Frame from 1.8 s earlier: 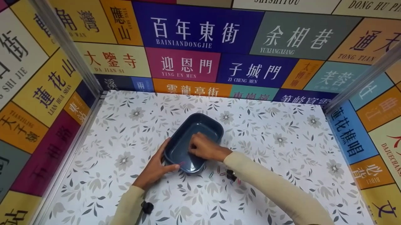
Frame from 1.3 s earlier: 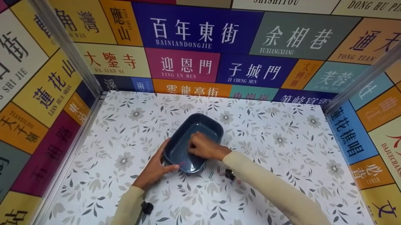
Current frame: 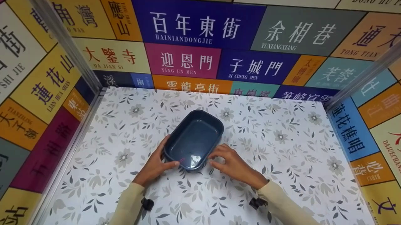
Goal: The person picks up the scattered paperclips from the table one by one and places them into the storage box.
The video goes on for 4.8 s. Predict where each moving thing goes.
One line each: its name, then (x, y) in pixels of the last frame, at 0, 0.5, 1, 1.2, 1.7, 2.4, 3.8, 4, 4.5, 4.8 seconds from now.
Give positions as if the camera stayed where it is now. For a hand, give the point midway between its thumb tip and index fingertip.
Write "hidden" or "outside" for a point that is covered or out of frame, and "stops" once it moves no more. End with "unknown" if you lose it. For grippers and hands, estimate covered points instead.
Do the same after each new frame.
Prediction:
right hand: (213, 158) (222, 161) (225, 163) (226, 165) (227, 166) (228, 169) (229, 168) (229, 167) (230, 166) (231, 164)

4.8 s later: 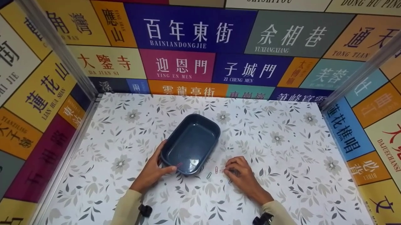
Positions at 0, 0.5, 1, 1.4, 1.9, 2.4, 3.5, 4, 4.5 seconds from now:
pink paperclip: (222, 171) (221, 166) (218, 156) (215, 152) (211, 150) (207, 148) (202, 143) (198, 140) (194, 140)
right hand: (229, 168) (228, 163) (225, 155) (221, 151) (217, 147) (213, 144) (208, 138) (204, 137) (200, 136)

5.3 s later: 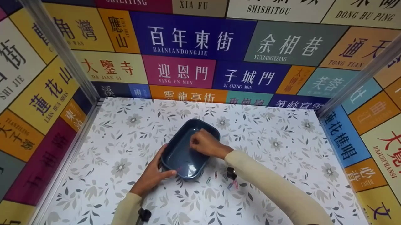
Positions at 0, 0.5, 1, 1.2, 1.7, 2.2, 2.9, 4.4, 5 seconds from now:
pink paperclip: (190, 148) (185, 148) (183, 149) stops
right hand: (195, 143) (190, 144) (188, 144) (187, 145) (185, 147) (187, 145) (202, 139) (226, 157) (228, 162)

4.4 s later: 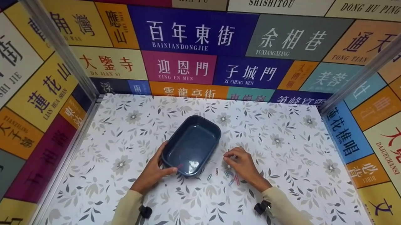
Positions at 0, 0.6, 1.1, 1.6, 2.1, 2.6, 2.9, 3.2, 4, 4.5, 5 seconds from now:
red paperclip: (217, 171) (217, 171) (217, 171) (217, 171) (217, 171) (216, 172) (215, 172) (216, 171) (221, 165) (223, 162) (222, 157)
right hand: (228, 154) (229, 159) (226, 162) (222, 166) (221, 166) (220, 167) (221, 168) (222, 168) (227, 163) (230, 160) (229, 156)

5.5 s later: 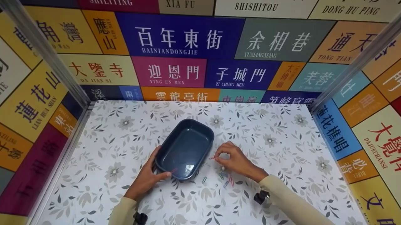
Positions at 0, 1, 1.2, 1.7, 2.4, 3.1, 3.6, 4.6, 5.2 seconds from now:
red paperclip: (212, 158) (205, 154) (203, 153) (199, 151) (194, 147) (189, 146) (187, 146) (184, 145) (182, 144)
right hand: (218, 155) (211, 151) (210, 150) (206, 148) (200, 144) (195, 142) (194, 141) (190, 140) (189, 140)

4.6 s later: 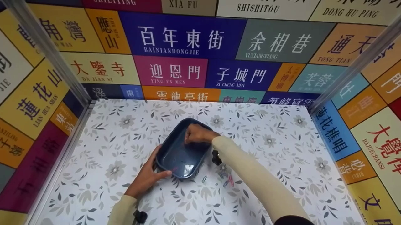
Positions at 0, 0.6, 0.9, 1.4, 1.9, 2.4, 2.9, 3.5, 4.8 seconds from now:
right hand: (190, 140) (189, 139) (187, 138) (185, 138) (192, 141) (199, 146) (202, 155) (205, 164) (209, 176)

